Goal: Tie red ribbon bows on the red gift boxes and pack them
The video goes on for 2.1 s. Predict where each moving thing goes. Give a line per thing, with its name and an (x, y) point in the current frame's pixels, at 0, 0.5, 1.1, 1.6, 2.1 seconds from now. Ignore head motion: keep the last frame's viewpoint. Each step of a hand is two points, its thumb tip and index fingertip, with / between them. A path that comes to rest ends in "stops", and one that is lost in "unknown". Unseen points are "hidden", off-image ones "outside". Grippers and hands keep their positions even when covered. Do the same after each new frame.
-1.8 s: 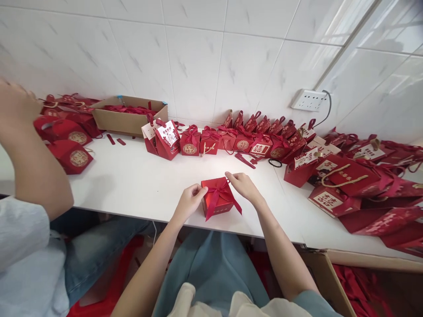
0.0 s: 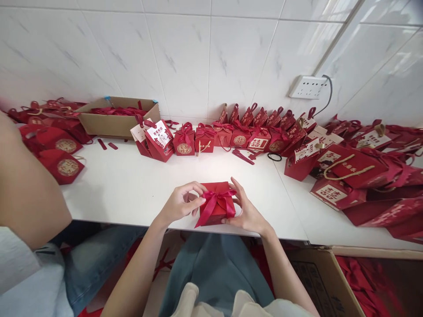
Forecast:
red gift box with ribbon bow: (215, 203) (220, 209) (222, 215) (224, 215) (225, 212)
left hand: (205, 198)/(201, 200) (211, 203)/(207, 204) (212, 209)/(206, 211) (215, 210)/(211, 208) (214, 201)/(209, 202)
right hand: (223, 220)/(231, 177) (226, 231)/(234, 181) (229, 236)/(235, 183) (231, 237)/(238, 182) (233, 235)/(240, 182)

